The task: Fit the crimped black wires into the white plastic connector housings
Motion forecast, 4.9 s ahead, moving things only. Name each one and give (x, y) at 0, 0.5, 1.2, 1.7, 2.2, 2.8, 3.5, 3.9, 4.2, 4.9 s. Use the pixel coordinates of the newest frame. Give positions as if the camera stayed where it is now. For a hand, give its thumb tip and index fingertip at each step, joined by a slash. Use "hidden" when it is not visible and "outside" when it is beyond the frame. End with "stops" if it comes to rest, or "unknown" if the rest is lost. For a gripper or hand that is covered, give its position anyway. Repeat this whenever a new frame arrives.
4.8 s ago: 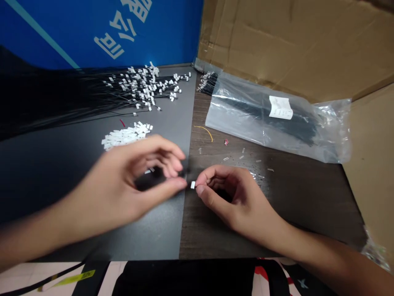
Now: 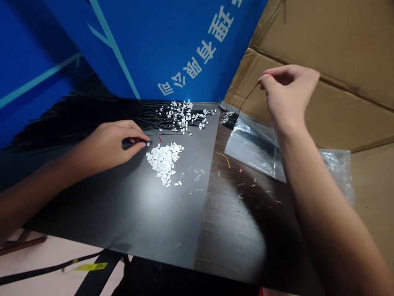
white connector housing: (148, 144) (171, 159) (213, 186) (214, 196) (215, 194) (216, 194) (217, 198) (217, 200) stops
crimped black wire: (247, 98) (249, 124) (252, 190) (248, 204) (290, 212) (287, 215) (285, 212) stops
left hand: (147, 142)/(149, 144) (150, 145)/(147, 148) (220, 194)/(222, 189) (218, 201)/(219, 199) (221, 200)/(218, 194) (222, 203)/(225, 193) (219, 199)/(226, 201) (218, 201)/(230, 207) (215, 201)/(234, 209) (210, 198)/(229, 209)

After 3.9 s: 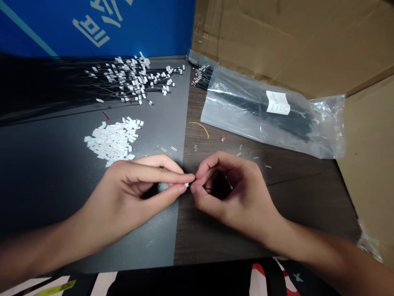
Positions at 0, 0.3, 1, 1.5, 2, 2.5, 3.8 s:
white connector housing: (187, 185) (187, 187) (187, 187) (187, 187) (188, 182) (188, 187) (1, 24)
crimped black wire: (276, 183) (276, 183) (274, 183) (276, 183) (276, 185) (278, 183) outside
left hand: (190, 185)/(204, 190) (185, 185)/(208, 192) (180, 183)/(203, 192) (182, 186)/(203, 193) (183, 183)/(202, 176) (182, 185)/(199, 191) outside/(5, 29)
right hand: (191, 190)/(196, 185) (190, 192)/(197, 185) (178, 201)/(203, 186) (177, 201)/(204, 186) (177, 204)/(210, 185) (178, 207)/(213, 187) (189, 71)/(196, 65)

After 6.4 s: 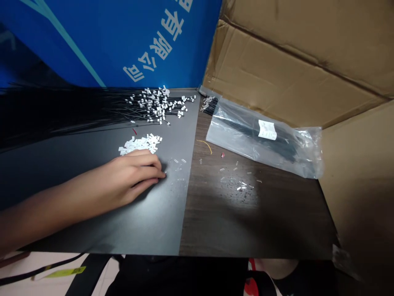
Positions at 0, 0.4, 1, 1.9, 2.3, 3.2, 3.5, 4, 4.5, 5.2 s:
crimped black wire: hidden (237, 168) (215, 188) (271, 216) (272, 217) (272, 216) stops
left hand: (159, 176)/(166, 184) (162, 174)/(173, 180) (196, 188)/(200, 189) (200, 193)/(200, 196) (201, 196)/(200, 196) (201, 191)/(198, 189) (201, 191)/(200, 192) (196, 192)/(202, 200) (201, 195)/(205, 201) (199, 194)/(204, 201)

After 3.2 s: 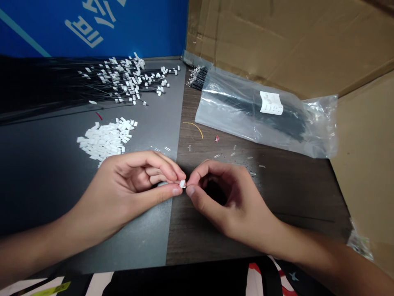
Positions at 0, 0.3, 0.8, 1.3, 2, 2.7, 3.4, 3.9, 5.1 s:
white connector housing: (183, 184) (183, 185) (184, 191) (185, 195) (185, 193) (185, 190) (184, 190) (184, 195) (184, 197)
left hand: (187, 188)/(180, 186) (186, 188)/(182, 191) (181, 189)/(185, 201) (187, 192)/(190, 203) (184, 191)/(188, 202) (185, 190)/(186, 196) (182, 190)/(187, 200) (181, 192)/(186, 207) (182, 193)/(185, 206)
right hand: (178, 205)/(186, 197) (182, 200)/(187, 196) (185, 201)/(189, 203) (186, 205)/(193, 208) (184, 209)/(196, 209) (184, 204)/(195, 208) (185, 203)/(191, 206) (184, 208)/(196, 209) (183, 213)/(195, 212)

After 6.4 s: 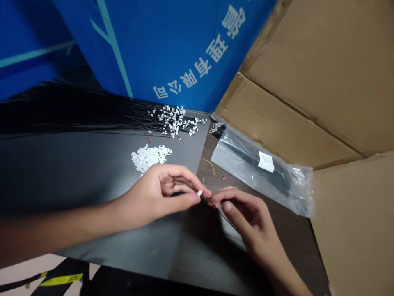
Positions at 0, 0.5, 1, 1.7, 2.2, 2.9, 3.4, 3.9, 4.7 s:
white connector housing: (199, 193) (110, 92) (128, 83) hidden hidden hidden hidden hidden hidden
white connector housing: hidden hidden hidden (159, 188) (172, 190) (192, 193) hidden hidden (190, 198)
crimped black wire: (229, 222) (83, 187) (36, 152) hidden hidden hidden hidden hidden hidden
crimped black wire: hidden hidden hidden (227, 121) (234, 135) (252, 175) (256, 171) (225, 205) (252, 211)
left hand: (206, 204)/(204, 197) (118, 96)/(110, 102) (131, 85)/(137, 87) (162, 183)/(168, 188) (172, 185)/(171, 194) (197, 196)/(198, 196) (191, 191)/(190, 196) (192, 198)/(191, 200) (193, 206)/(199, 199)
right hand: (212, 201)/(211, 204) (218, 131)/(221, 132) (216, 123)/(219, 123) (231, 106)/(228, 104) unknown

